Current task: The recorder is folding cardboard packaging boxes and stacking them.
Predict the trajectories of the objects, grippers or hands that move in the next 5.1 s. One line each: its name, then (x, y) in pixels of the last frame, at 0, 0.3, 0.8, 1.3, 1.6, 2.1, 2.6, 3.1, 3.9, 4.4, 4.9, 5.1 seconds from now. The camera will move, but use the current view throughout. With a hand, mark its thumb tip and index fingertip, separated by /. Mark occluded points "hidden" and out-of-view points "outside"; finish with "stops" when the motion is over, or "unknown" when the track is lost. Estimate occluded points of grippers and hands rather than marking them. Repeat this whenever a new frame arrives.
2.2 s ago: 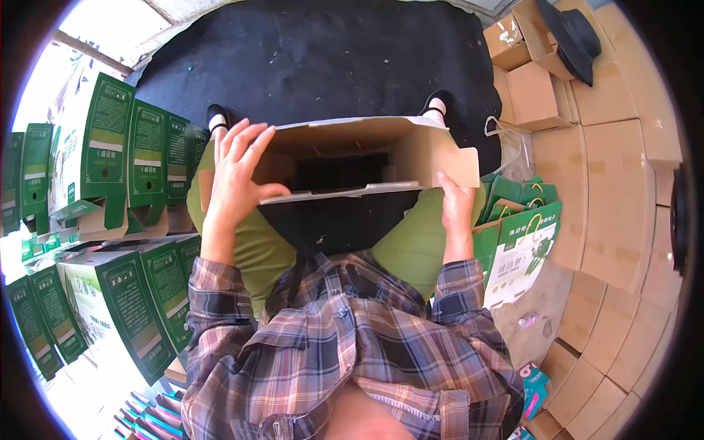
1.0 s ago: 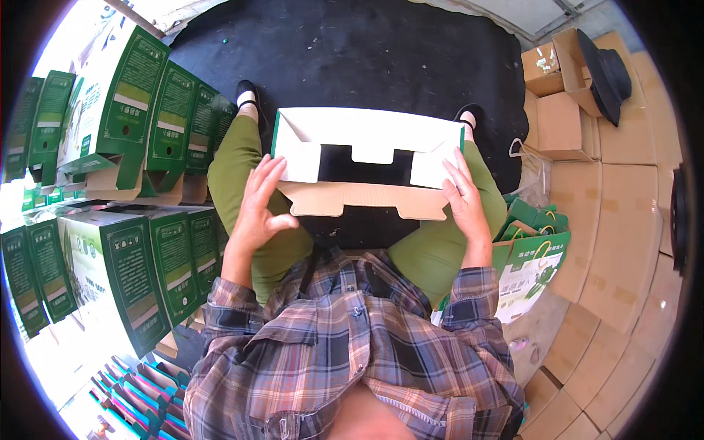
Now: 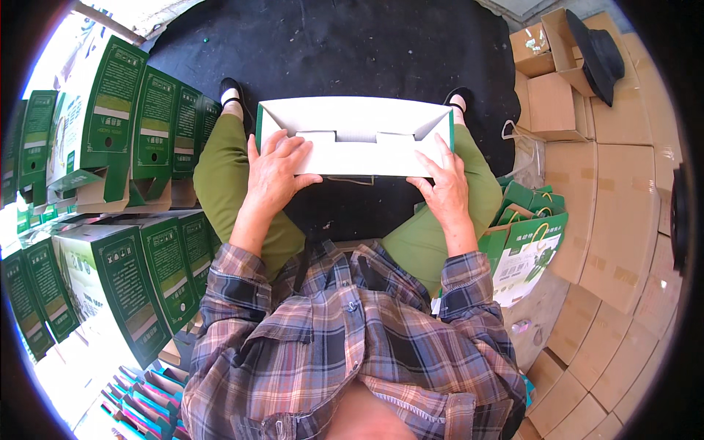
green and white radish gift box: (355, 139) (355, 136) (351, 141) (352, 115) (350, 117) (352, 138) (349, 143) (349, 148) stops
left hand: (318, 176)/(307, 141) (318, 174)/(307, 138) (244, 120)/(251, 113) (222, 125)/(244, 109) (247, 128)/(264, 123) (257, 141)/(266, 139) (291, 150)/(251, 122) (256, 149)/(262, 112) (304, 168)/(291, 119) (280, 151)/(276, 129) (307, 180)/(308, 140) (306, 181)/(308, 142)
right hand: (413, 178)/(417, 150) (413, 176)/(419, 148) (451, 124)/(440, 125) (468, 119)/(451, 111) (439, 128)/(433, 115) (438, 155)/(431, 148) (451, 143)/(446, 134) (433, 178)/(442, 141) (428, 151)/(429, 129) (435, 141)/(437, 130) (394, 182)/(399, 145) (394, 180)/(398, 147)

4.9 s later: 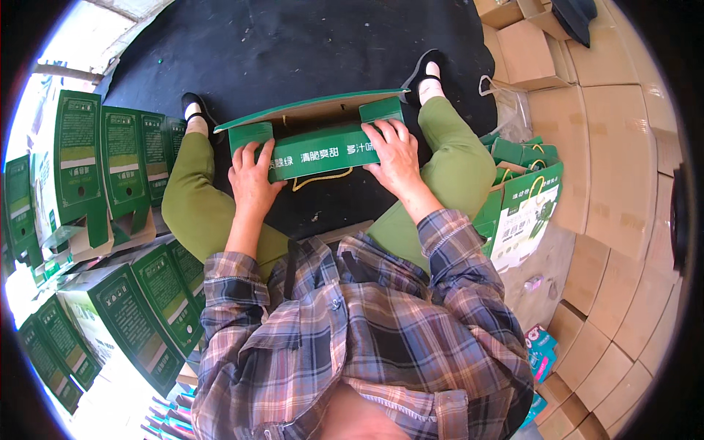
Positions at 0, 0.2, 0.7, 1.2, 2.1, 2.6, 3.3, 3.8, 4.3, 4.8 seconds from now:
green and white radish gift box: (317, 140) (317, 140) (318, 137) (320, 143) (330, 133) (206, 41) hidden (18, 180) (24, 164) (24, 164)
left hand: (281, 179)/(272, 139) (280, 180)/(273, 141) (279, 179)/(273, 137) (284, 181)/(279, 137) (308, 182)/(289, 149) (168, 148)/(162, 124) unknown
right hand: (370, 162)/(368, 124) (370, 161)/(366, 126) (370, 161)/(366, 125) (372, 168)/(365, 129) (396, 134)/(402, 99) (409, 127)/(411, 108) (390, 142)/(387, 127) (386, 147)/(384, 132) (372, 149)/(372, 135) (487, 146)/(485, 136)

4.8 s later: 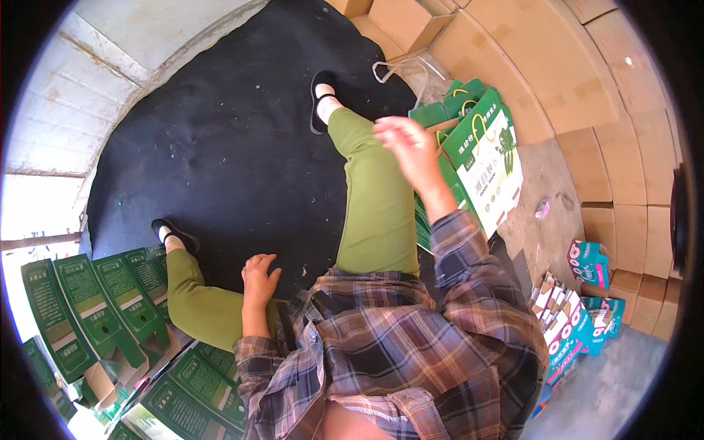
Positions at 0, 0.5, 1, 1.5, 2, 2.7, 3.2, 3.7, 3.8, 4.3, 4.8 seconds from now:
green and white radish gift box: (482, 165) (482, 165) (486, 176) (488, 120) (273, 78) (212, 195) (223, 211) (231, 209) stops
left hand: (274, 267)/(269, 251) (276, 266)/(269, 251) (273, 268)/(267, 253) (275, 264)/(268, 249) (231, 248)/(227, 238) (152, 269)/(147, 266) (175, 267)/(166, 261) (191, 262)/(184, 257) (192, 264)/(187, 260) (202, 265)/(189, 263) (218, 248)/(200, 225)
right hand: (385, 131)/(379, 123) (450, 225)/(443, 231) (484, 209)/(474, 206) (495, 143)/(490, 139) (361, 99)/(355, 90) (302, 120)/(300, 93) (292, 126)/(325, 76) (311, 131)/(312, 90) (315, 130)/(309, 94) (311, 123)/(307, 111) (312, 126)/(307, 115)

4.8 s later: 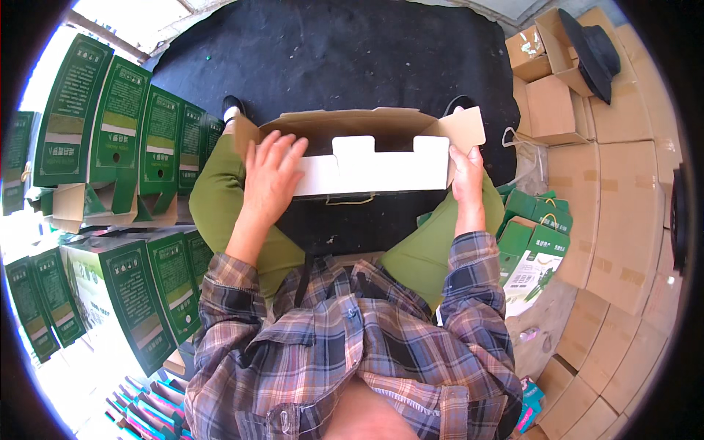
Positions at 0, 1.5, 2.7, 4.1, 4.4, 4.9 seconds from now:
green and white radish gift box: (357, 154) (350, 159) (354, 170) (347, 143) (345, 150) (341, 151)
left hand: (298, 170)/(303, 138) (292, 171)/(291, 152) (298, 159)/(279, 132) (257, 153)/(262, 150) (261, 155)/(265, 151) (268, 159)/(264, 146)
right hand: (453, 141)/(454, 128) (425, 144)/(424, 111) (410, 144)/(425, 124) (434, 154)/(432, 148) (426, 154)/(423, 151) (423, 146)/(418, 130)

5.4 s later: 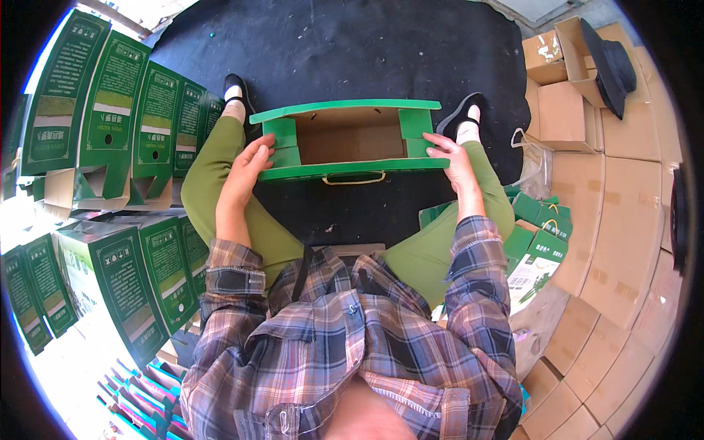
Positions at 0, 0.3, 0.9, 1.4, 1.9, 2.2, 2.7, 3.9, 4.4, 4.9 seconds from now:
green and white radish gift box: (348, 141) (347, 140) (346, 140) (347, 139) (348, 140) (347, 139) (353, 147) (38, 296) (76, 301) (72, 317)
left hand: (268, 145)/(270, 134) (281, 158)/(275, 135) (283, 137)/(280, 129) (309, 180)/(307, 137) (310, 178)/(308, 140) (313, 175)/(308, 132) (325, 189)/(318, 155) (72, 390)/(61, 361) (86, 367)/(82, 354) (91, 395)/(91, 389)
right hand: (427, 148)/(425, 131) (426, 145)/(423, 131) (403, 168)/(408, 138) (406, 168)/(407, 130) (406, 168)/(408, 132) (406, 168)/(405, 130) (414, 163)/(418, 125) (426, 141)/(428, 126) (420, 149)/(420, 133) (403, 152)/(401, 135)

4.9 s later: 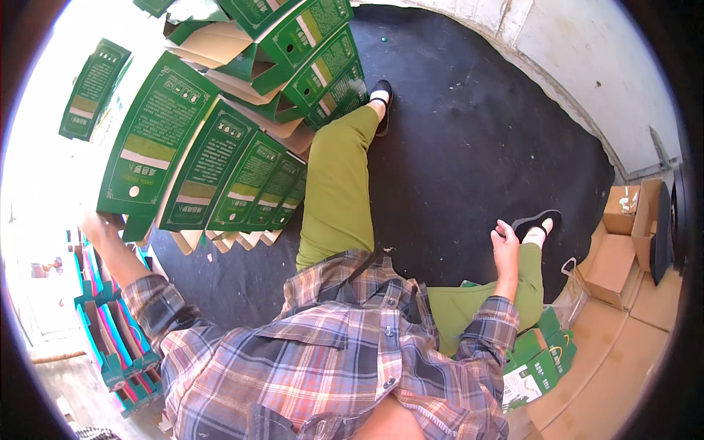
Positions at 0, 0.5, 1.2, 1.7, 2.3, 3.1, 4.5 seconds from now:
green and white radish gift box: (143, 134) (213, 104) stops
green and white radish gift box: (526, 374) (526, 374) (526, 374) (509, 395) (531, 405) (569, 193) (501, 180)
left hand: (91, 196)/(96, 193) (319, 125)/(323, 105) (401, 210)/(411, 200) (400, 211)/(410, 202) (400, 214)/(410, 204) (403, 120)/(403, 107) (397, 130)/(400, 113)
right hand: (493, 229)/(499, 217) (526, 243)/(532, 231) (479, 365)/(474, 358) (469, 384)/(472, 374) (510, 415)/(513, 408) (551, 269)/(554, 260) (546, 227)/(579, 244)

